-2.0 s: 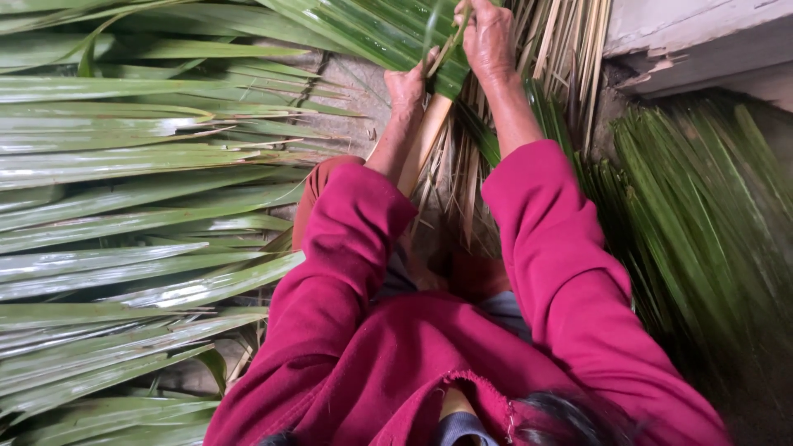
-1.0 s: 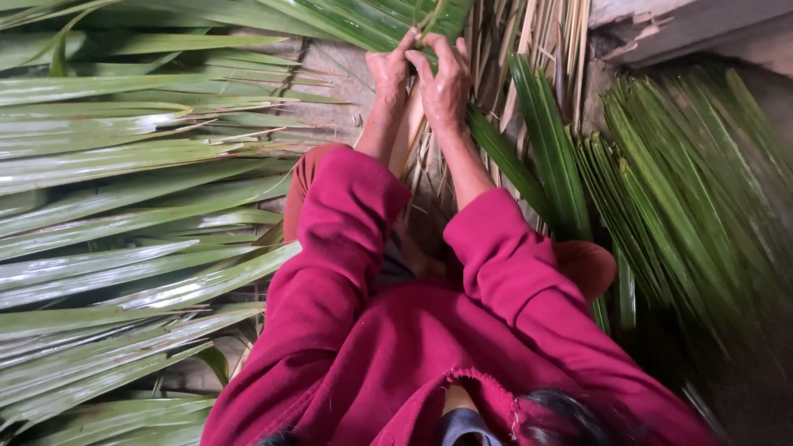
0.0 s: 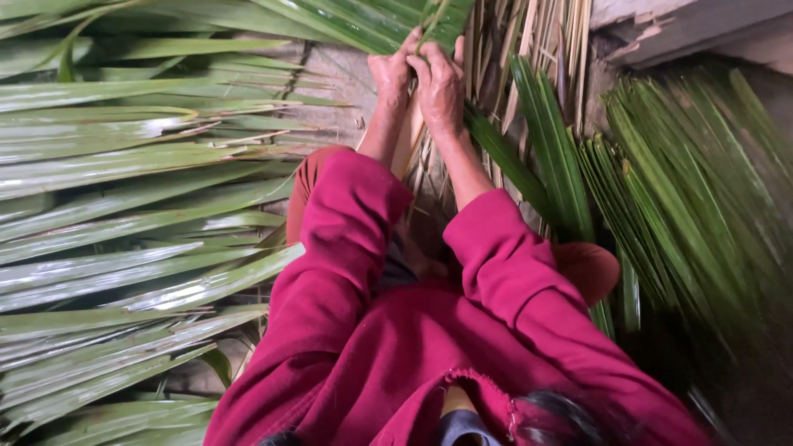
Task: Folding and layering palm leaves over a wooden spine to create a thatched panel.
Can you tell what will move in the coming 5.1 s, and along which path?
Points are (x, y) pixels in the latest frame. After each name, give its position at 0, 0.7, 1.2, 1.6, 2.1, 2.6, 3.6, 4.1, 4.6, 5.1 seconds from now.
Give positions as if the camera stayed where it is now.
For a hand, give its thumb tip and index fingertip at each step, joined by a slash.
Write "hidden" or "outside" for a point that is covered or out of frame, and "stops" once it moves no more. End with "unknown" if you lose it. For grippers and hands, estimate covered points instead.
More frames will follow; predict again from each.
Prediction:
thin stitching strip: (431, 22) (426, 30) (416, 29) (425, 23) (428, 29) (426, 36) (419, 35) (419, 47) (405, 58) (396, 60)
left hand: (415, 39)/(412, 57) (416, 41)/(415, 47) (415, 42)/(412, 31) (417, 42)/(414, 43) (416, 37)/(416, 51) (420, 42)/(415, 38) (415, 36)/(416, 49) (420, 41)/(417, 38) stops
right hand: (415, 59)/(416, 59) (415, 57)/(417, 68) (406, 63)/(405, 71) (412, 62)/(411, 69) (419, 63)/(417, 72) (415, 65)/(414, 70) (412, 64)/(416, 72) (405, 91)/(409, 96) (395, 107)/(402, 115) (391, 111)/(394, 118)

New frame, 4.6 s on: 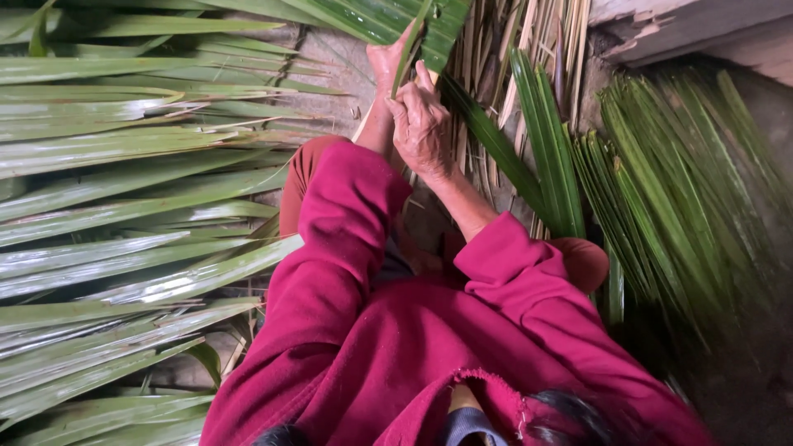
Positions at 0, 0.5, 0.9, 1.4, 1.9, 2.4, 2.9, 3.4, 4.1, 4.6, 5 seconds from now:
palm thatch panel on wooden spine: (392, 16) (390, 14) (387, 13) (403, 23) (386, 26) (396, 25) (417, 22) (401, 29) stops
pair of long green palm leaves: (545, 138) (545, 138) (545, 138) (542, 132) (546, 123) (547, 133) (537, 127) (488, 122) (524, 90) (548, 114) (545, 127)
thin stitching strip: (410, 45) (401, 46) (430, 55) (410, 28) stops
left hand: (416, 28)/(411, 26) (421, 32)/(415, 24) (415, 22)/(411, 20) (389, 30)/(399, 39) (376, 72)/(370, 69) (403, 94)/(408, 103) (415, 77)/(410, 66) (456, 98)/(457, 56) (495, 79)/(502, 70) (494, 80)/(499, 78) (454, 93)/(457, 92)
right hand: (391, 98)/(399, 106) (387, 102)/(390, 109) (386, 103)/(390, 105) (489, 151)/(501, 122) (533, 131)/(558, 115) (546, 140)/(552, 131) (532, 129)/(538, 116) (487, 131)/(478, 117) (536, 89)/(546, 52) (530, 92)/(529, 59) (493, 101)/(488, 80)

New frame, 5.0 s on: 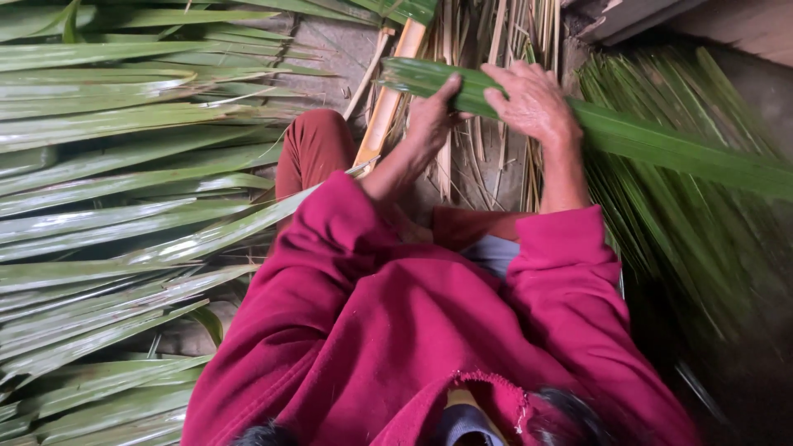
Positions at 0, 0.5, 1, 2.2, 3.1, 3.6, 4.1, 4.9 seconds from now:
palm thatch panel on wooden spine: (396, 10) (396, 10) (396, 10) (355, 1) outside outside outside outside
pair of long green palm leaves: (545, 114) (465, 65) (449, 59) (421, 50) (411, 50) (404, 51) (391, 41) (386, 38)
left hand: (453, 79)/(457, 79) (349, 16)/(356, 21) (349, 3)/(353, 9) (399, 28)/(394, 53) (399, 35)/(398, 58) (392, 39)/(403, 54) outside/(355, 20) (346, 8)/(349, 25)
right hand: (492, 87)/(488, 66) (444, 52)/(446, 33) (445, 48)/(459, 50) (425, 35)/(441, 46) (419, 34)/(430, 52) (421, 38)/(421, 37) (421, 40)/(423, 39) (441, 44)/(446, 35)

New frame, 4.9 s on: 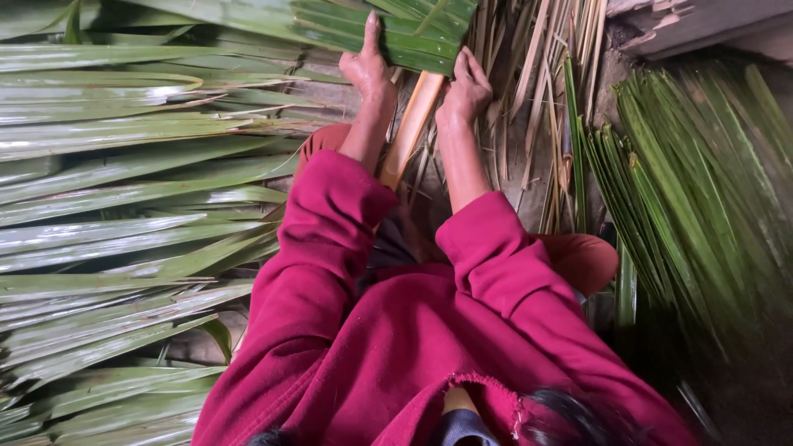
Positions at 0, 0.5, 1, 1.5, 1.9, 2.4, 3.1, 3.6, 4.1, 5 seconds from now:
palm thatch panel on wooden spine: (415, 17) (414, 16) (415, 15) (416, 12) (415, 15) (408, 13) outside outside (396, 3) (398, 3)
pair of long green palm leaves: (409, 50) (412, 45) (413, 49) (416, 42) (415, 47) (427, 48) (400, 33) (391, 29) hidden hidden
thin stitching strip: (432, 16) (432, 16) (432, 16) (432, 16) (432, 16) (432, 16) outside outside outside (438, 23)
left hand: (371, 21)/(373, 37) (374, 7)/(370, 37) (383, 9)/(376, 33) outside/(362, 21) outside/(366, 11) (428, 29)/(418, 46) (423, 33)/(410, 61) (422, 24)/(421, 43) (426, 32)/(423, 34) (427, 30)/(426, 32)
right hand: (464, 57)/(469, 48) (465, 52)/(468, 44) (453, 35)/(468, 34) (453, 24)/(456, 30) (452, 30)/(460, 35) (451, 29)/(460, 33) outside outside (457, 9)/outside (453, 6)/(453, 6)

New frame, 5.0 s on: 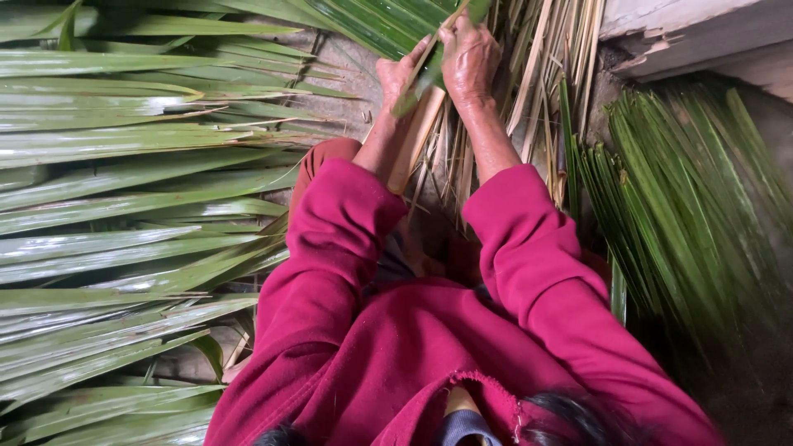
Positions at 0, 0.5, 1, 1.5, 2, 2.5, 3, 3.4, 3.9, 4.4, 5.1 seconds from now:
palm thatch panel on wooden spine: (396, 22) (396, 19) (416, 1) outside outside outside outside outside outside outside outside
thin stitching strip: (436, 43) (431, 46) (413, 48) (412, 37) (379, 62) outside outside (492, 13) (487, 22) (450, 22) (455, 3)
left hand: (424, 49)/(423, 50) (403, 55)/(425, 40) (430, 27)/(431, 27) outside/(432, 26) outside/(437, 9) (436, 0)/outside (433, 4)/(436, 14) (431, 1)/(433, 21) (429, 6)/(427, 31) (428, 9)/(422, 39) (422, 13)/(422, 42)
right hand: (450, 27)/(450, 27) (447, 20)/(452, 20) (456, 47)/(479, 35) (463, 42)/(480, 11) (465, 36)/(466, 26) (487, 72)/(486, 52) (475, 53)/(480, 41) (478, 59)/(479, 47) (473, 55)/(468, 45) (468, 46)/(459, 38) (469, 12)/(468, 16)

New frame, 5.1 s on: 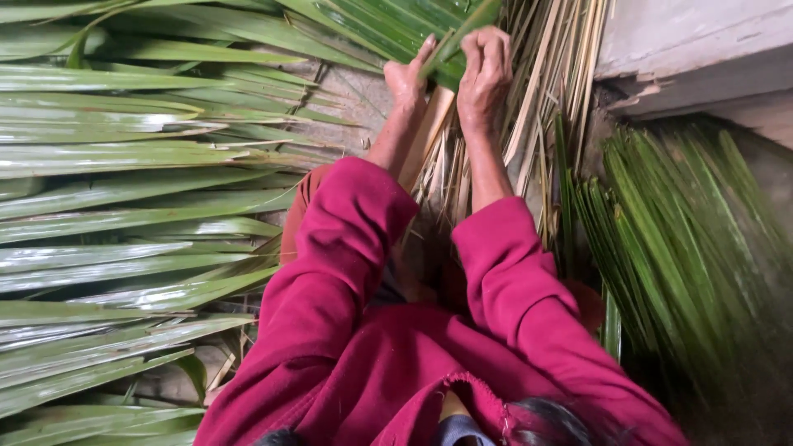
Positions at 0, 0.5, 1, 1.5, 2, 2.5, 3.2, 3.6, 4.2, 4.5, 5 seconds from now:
palm thatch panel on wooden spine: (403, 25) (407, 26) (409, 27) (400, 29) (398, 32) (400, 32) (409, 32) (411, 34) (410, 30) (412, 34) (421, 33)
thin stitching strip: (461, 33) (439, 43) (445, 76) (458, 21) (458, 28) (454, 32) (441, 41) (444, 42) (452, 43) (448, 39) (441, 52)
left hand: (429, 41)/(428, 68) (427, 40)/(414, 71) (428, 42)/(418, 70) (428, 48)/(421, 67) (431, 48)/(425, 63) (430, 48)/(427, 70) (428, 47)/(426, 69) (428, 50)/(427, 58) (431, 49)/(429, 48) (431, 51)/(429, 64) (369, 73)/(386, 38)
right hand: (473, 42)/(472, 45) (438, 76)/(441, 75) (444, 87)/(448, 87) (490, 15)/(486, 4) (479, 15)/(476, 14) (471, 27)/(473, 14) (428, 71)/(432, 81) (434, 63)/(432, 78) (427, 72)/(429, 71) (436, 70)/(436, 85) (428, 75)/(430, 76)

